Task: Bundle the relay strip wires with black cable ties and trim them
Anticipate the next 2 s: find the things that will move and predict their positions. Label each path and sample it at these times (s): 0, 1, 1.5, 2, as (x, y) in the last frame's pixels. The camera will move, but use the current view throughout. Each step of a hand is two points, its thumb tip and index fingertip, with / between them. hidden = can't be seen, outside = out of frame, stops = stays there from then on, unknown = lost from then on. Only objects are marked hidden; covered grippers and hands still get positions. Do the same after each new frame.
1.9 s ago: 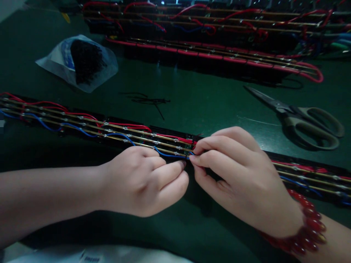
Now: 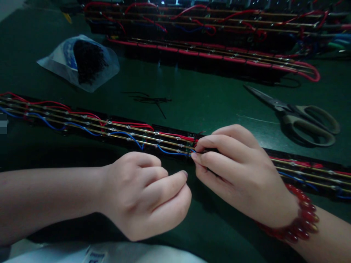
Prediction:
right hand: (195, 155)/(199, 166) (191, 156)/(198, 167) (198, 160)/(198, 162) (288, 123)/(297, 128)

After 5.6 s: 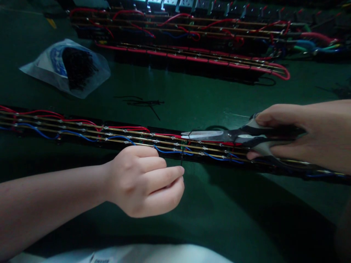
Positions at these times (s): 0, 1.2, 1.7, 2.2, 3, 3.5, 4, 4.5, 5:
grey-handled scissors: hidden hidden hidden (252, 177) (249, 174) (250, 173) (269, 147) (233, 111) (229, 107)
black cable tie: (182, 160) (182, 160) (181, 160) (181, 160) (181, 161) (181, 161) (182, 175) (186, 164) (152, 109)
left hand: (174, 180)/(178, 183) (177, 181)/(177, 182) (176, 180)/(179, 181) (176, 180)/(179, 180) (176, 182)/(178, 181) (176, 180)/(179, 181) (178, 191)/(180, 191) (177, 176)/(177, 181) (147, 111)/(148, 113)

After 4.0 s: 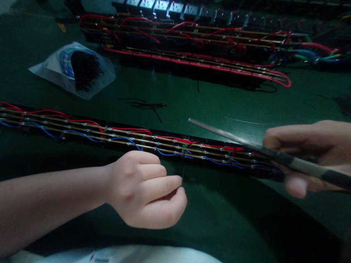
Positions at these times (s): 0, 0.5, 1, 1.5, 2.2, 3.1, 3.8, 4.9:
grey-handled scissors: (269, 153) (234, 116) (230, 112) stops
black cable tie: (183, 178) (187, 167) (154, 112) hidden hidden hidden hidden hidden
left hand: (178, 194)/(180, 194) (178, 179)/(177, 183) (150, 114)/(151, 116) (148, 112)/(150, 107) (152, 117)/(158, 115) (154, 118)/(155, 118) (155, 119)/(157, 120) (156, 119)/(158, 120)
right hand: (270, 184)/(277, 174) (240, 121)/(239, 118) (237, 118)/(235, 115) stops

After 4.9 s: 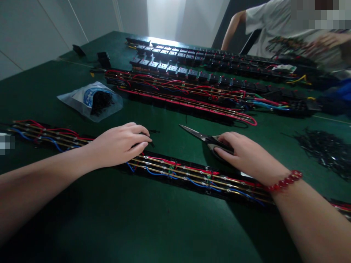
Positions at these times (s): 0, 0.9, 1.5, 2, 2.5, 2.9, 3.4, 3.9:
left hand: (149, 142)/(151, 142) (148, 143)/(156, 135) (149, 142)/(150, 142) (149, 142)/(151, 139) (148, 142)/(151, 139) (149, 142)/(152, 137) (148, 141)/(152, 137) (149, 141)/(146, 142)

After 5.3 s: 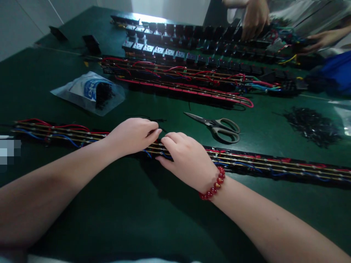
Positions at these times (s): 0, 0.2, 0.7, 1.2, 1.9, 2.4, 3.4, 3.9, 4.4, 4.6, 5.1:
long black relay strip with red and blue wires: (214, 158) (213, 158) (219, 159) (220, 160) (241, 163) stops
left hand: (160, 130)/(150, 138) (162, 129)/(151, 138) (164, 156)/(160, 138) (163, 161)/(171, 136) (177, 163)/(176, 147) (176, 161)/(178, 146) (177, 160)/(177, 148) (177, 161)/(176, 146) (178, 164)/(168, 146) (180, 160)/(170, 147) (183, 164)/(173, 149)
right hand: (158, 156)/(162, 147) (157, 155)/(161, 144) (157, 152)/(164, 144) (167, 155)/(174, 145) (184, 161)/(190, 149) (184, 161)/(191, 149) (188, 161)/(191, 149) (188, 160)/(192, 150) (189, 160)/(193, 152) (189, 161)/(194, 150) (187, 162)/(189, 149)

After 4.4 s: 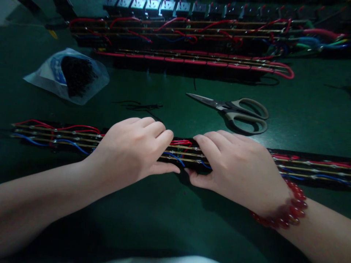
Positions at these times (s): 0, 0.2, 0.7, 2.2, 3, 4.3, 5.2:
long black relay strip with red and blue wires: (269, 164) (271, 163) (269, 162) (289, 170) (291, 173) (286, 171) (287, 168)
left hand: (177, 164)/(164, 140) (178, 158)/(165, 141) (182, 164)/(170, 144) (156, 107)/(155, 109) (192, 80)/(193, 83) (141, 91)/(144, 79) (138, 110)/(136, 111)
right hand: (191, 159)/(197, 148) (192, 159)/(198, 145) (189, 161)/(191, 143) (185, 163)/(189, 141) (184, 166)/(189, 147) (182, 168)/(188, 147) (185, 165)/(188, 142)

